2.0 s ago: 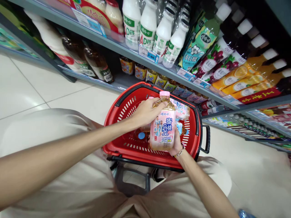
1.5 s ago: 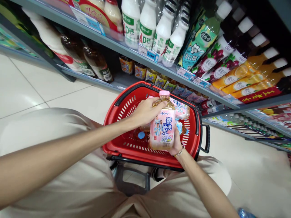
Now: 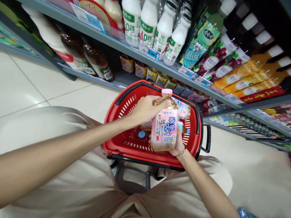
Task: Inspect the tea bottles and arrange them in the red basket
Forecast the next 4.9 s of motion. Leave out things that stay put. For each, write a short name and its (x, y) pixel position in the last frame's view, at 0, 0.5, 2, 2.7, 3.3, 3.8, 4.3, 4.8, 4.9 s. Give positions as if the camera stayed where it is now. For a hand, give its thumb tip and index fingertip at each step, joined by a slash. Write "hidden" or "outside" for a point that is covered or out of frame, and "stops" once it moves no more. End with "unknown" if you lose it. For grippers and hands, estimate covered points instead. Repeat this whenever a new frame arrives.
pink-labeled peach oolong tea bottle: (165, 122) (168, 122) (171, 122) (172, 122) (181, 118) (174, 113) (164, 114) (169, 121) (167, 120)
left hand: (170, 102)/(166, 106) (174, 101)/(168, 107) (174, 98)/(169, 106) (176, 101)/(172, 107) (184, 94)/(187, 98) (183, 102)/(182, 98) (160, 76)/(173, 92) (172, 85)/(181, 100) (171, 86)/(181, 100)
right hand: (173, 122)/(160, 124) (177, 122)/(164, 123) (183, 121)/(170, 123) (183, 122)/(172, 124) (195, 126)/(182, 120) (176, 128)/(177, 120) (183, 122)/(166, 122) (169, 141)/(163, 130) (168, 143)/(162, 129)

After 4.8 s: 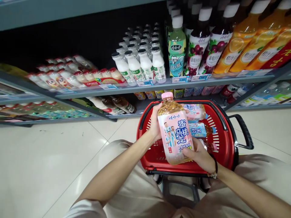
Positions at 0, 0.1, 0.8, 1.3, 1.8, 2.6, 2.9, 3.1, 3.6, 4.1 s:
pink-labeled peach oolong tea bottle: (175, 130) (174, 130) (173, 130) (175, 128) (184, 137) (185, 140) (184, 145) (186, 143) (182, 139) (183, 136)
left hand: (163, 102)/(181, 106) (163, 102)/(181, 106) (161, 101)/(179, 105) (165, 107)/(173, 111) (177, 115)/(182, 118) (178, 118)/(180, 123) (179, 125)/(181, 130) (181, 129)/(178, 132) (175, 119)/(171, 126) (178, 118)/(172, 124)
right hand: (181, 149)/(175, 139) (180, 151)/(175, 139) (175, 166)/(172, 139) (181, 147)/(177, 144) (189, 150)/(185, 139) (192, 142)/(191, 141) (187, 146)/(185, 145) (190, 143)/(185, 145) (189, 158)/(185, 147) (189, 155)/(186, 146)

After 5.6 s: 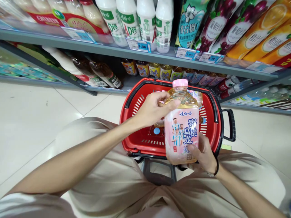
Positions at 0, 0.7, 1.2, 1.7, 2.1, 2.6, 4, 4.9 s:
pink-labeled peach oolong tea bottle: (181, 125) (185, 127) (183, 125) (182, 124) (182, 125) (183, 124) (179, 127) (183, 118)
left hand: (184, 102)/(170, 109) (187, 106)/(175, 112) (182, 102)/(171, 113) (183, 104)/(171, 113) (184, 106)/(172, 114) (183, 105)/(172, 114) (171, 111)/(170, 121) (170, 110)/(173, 115)
right hand: (186, 145)/(182, 135) (190, 144)/(184, 135) (194, 137)/(185, 131) (192, 136)/(184, 131) (192, 136)/(183, 131) (192, 136)/(185, 131) (185, 126)/(184, 124) unknown

